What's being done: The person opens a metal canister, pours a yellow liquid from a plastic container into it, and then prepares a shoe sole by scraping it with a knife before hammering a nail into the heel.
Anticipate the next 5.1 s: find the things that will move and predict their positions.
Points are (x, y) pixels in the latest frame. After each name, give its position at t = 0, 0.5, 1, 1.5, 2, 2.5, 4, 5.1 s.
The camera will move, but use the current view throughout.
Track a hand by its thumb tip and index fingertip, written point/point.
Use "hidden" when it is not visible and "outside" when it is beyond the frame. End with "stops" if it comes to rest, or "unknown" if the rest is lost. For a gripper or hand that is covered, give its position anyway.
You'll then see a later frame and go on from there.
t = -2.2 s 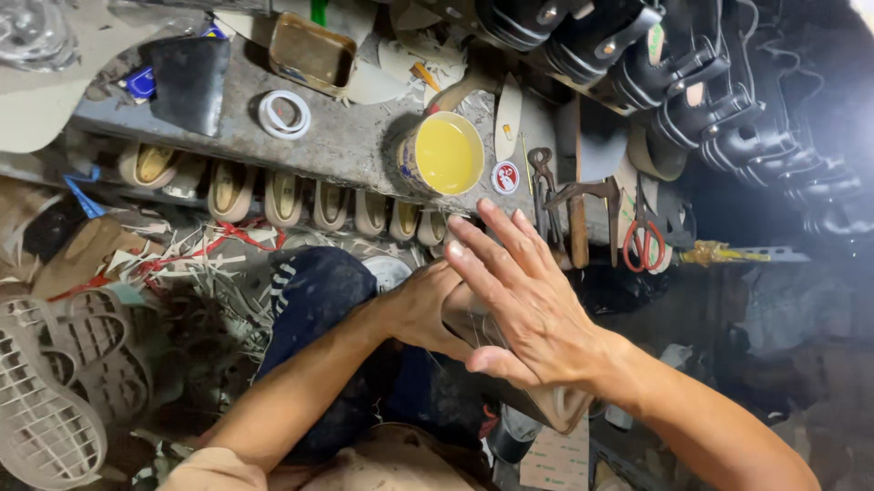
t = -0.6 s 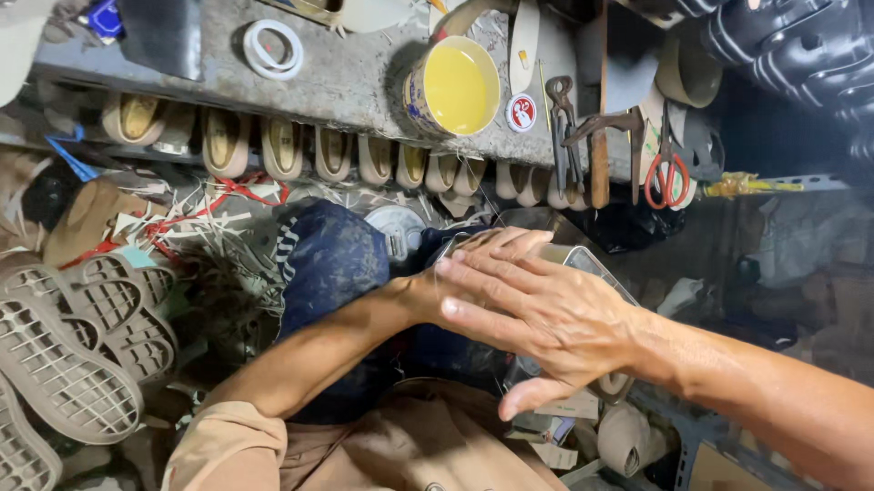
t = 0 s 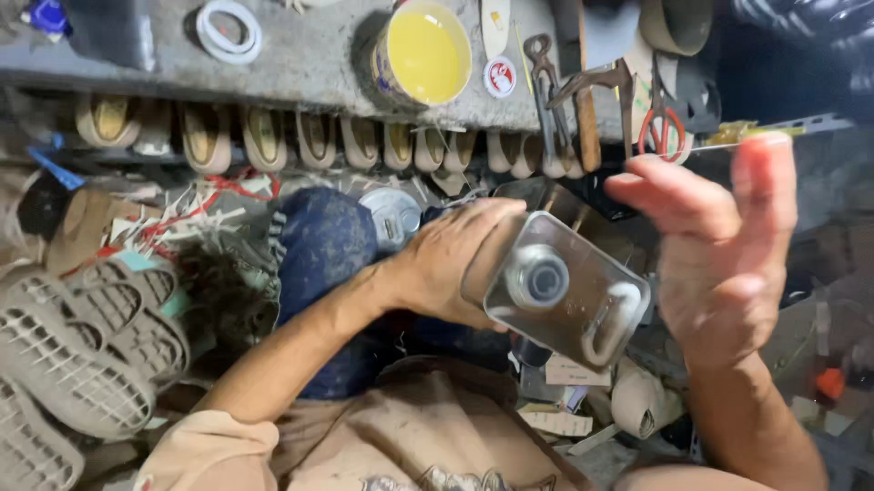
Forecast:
rectangular metal canister: (560, 286) (564, 364) (578, 409) (260, 310) (232, 216) (245, 267) (240, 280) (240, 280)
left hand: (508, 342)/(522, 215) (528, 388)/(502, 269) (532, 422)/(501, 303) (301, 332)/(172, 302) (275, 249)/(189, 251) (270, 313)/(240, 306) outside/(611, 340) (450, 262)/(435, 207)
right hand: (743, 294)/(725, 166) (585, 319)/(554, 277) (637, 348)/(644, 302) (515, 328)/(508, 322) (526, 317)/(514, 305) (552, 289)/(514, 284) (517, 328)/(518, 333) (441, 335)/(455, 285)

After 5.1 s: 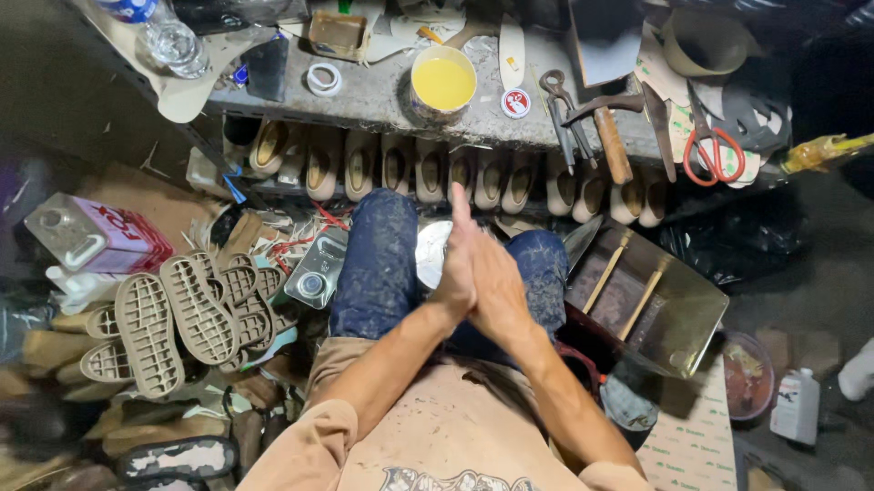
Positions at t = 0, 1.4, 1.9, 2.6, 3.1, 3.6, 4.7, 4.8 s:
left hand: (448, 229)/(447, 196) (365, 208)/(340, 163) (251, 270)/(211, 264) (228, 227)/(245, 254) (422, 288)/(396, 230) (417, 219)/(390, 192) (408, 209)/(392, 193) (408, 209)/(392, 194)
right hand: (453, 316)/(462, 262) (463, 331)/(461, 294) (458, 269)/(457, 252) (451, 290)/(450, 273) (446, 289)/(446, 274) stops

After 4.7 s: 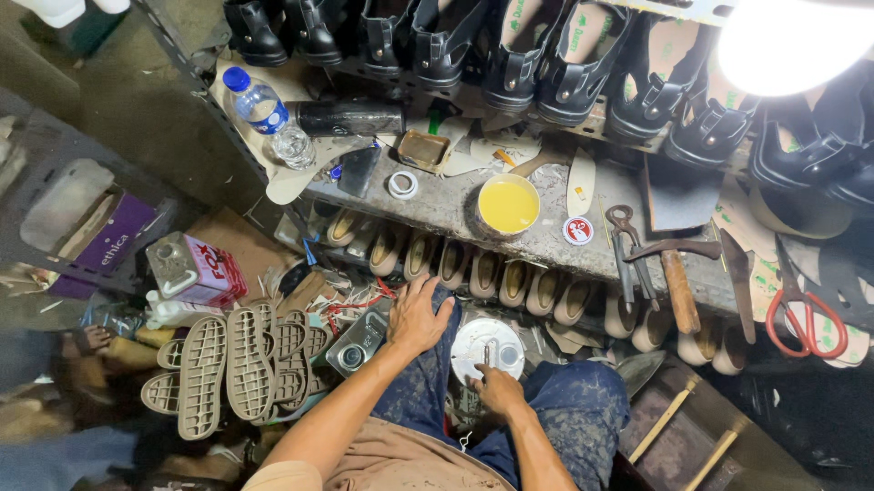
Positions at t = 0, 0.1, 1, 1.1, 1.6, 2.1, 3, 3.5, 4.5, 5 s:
left hand: (450, 306)/(440, 286) (451, 306)/(440, 286) (451, 307)/(439, 286) (451, 307)/(440, 286) (451, 307)/(439, 286) (459, 326)/(407, 265) (383, 313)/(385, 290) (397, 289)/(384, 248) (485, 346)/(465, 325) (496, 388)/(501, 378)
right hand: (476, 387)/(478, 372) (476, 387)/(478, 373) (478, 375)/(483, 380) (476, 379)/(480, 375) (476, 382)/(479, 376) (477, 384)/(479, 378) (474, 388)/(477, 379) (478, 390)/(481, 381) (478, 386)/(481, 393) (480, 402)/(485, 391)

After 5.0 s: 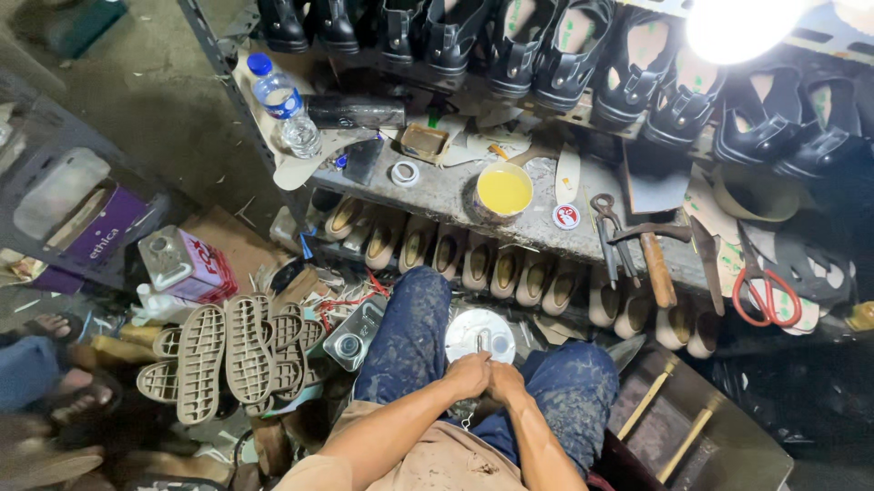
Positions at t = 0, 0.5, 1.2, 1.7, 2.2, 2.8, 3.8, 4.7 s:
left hand: (496, 366)/(499, 359) (493, 368)/(494, 365) (273, 244)/(211, 237) outside outside outside (455, 330)/(427, 271) outside
right hand: (479, 384)/(483, 374) (485, 385)/(489, 379) (474, 374)/(474, 369) (473, 375)/(473, 365) (479, 364)/(481, 374) (472, 371)/(472, 368) (470, 368)/(471, 367) (479, 372)/(474, 374)

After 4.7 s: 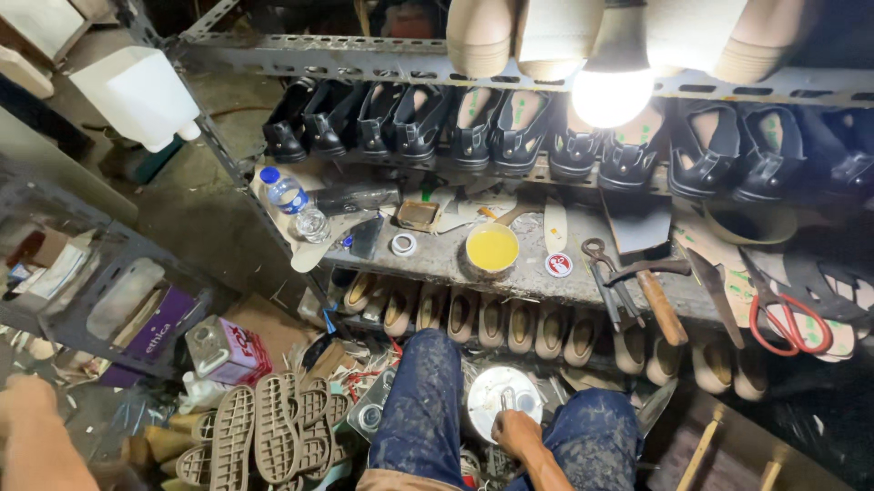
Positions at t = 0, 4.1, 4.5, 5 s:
left hand: (58, 408)/(57, 400) (8, 361)/outside (6, 360)/outside (22, 361)/outside
right hand: (502, 437)/(498, 440) (492, 427)/(492, 431) (499, 437)/(494, 438) (491, 430)/(493, 423)

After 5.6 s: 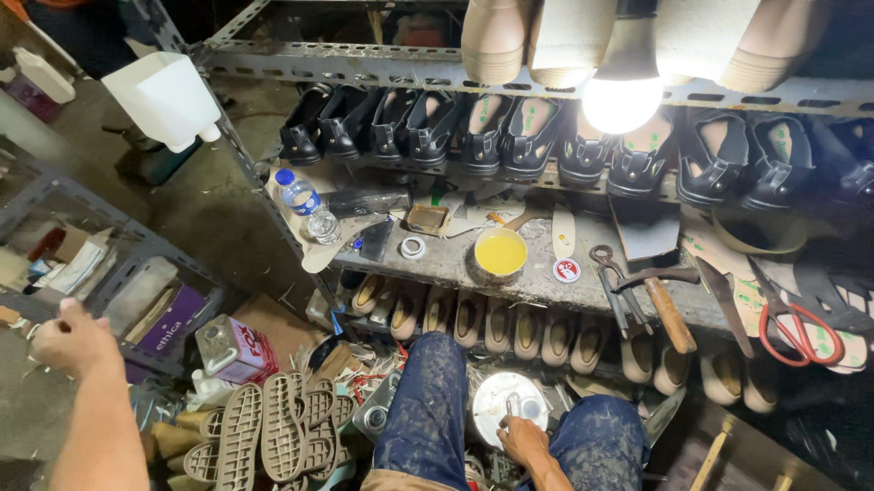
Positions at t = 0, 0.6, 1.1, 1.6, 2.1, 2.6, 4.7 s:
cream rubber shoe sole: hidden hidden (68, 38) (68, 38) (156, 271) (516, 378) (714, 285)
left hand: (64, 305)/(84, 319) (86, 195)/(115, 225) (50, 208)/(85, 242) (35, 224)/(82, 242) (159, 323)/(162, 302) (496, 444)/(479, 399) (421, 429)/(407, 385)
right hand: (502, 435)/(503, 433) (502, 434)/(504, 432) (504, 434)/(506, 432) (504, 433)/(505, 431) (501, 430)/(502, 427) (510, 404)/(521, 385) (479, 456)/(492, 393)

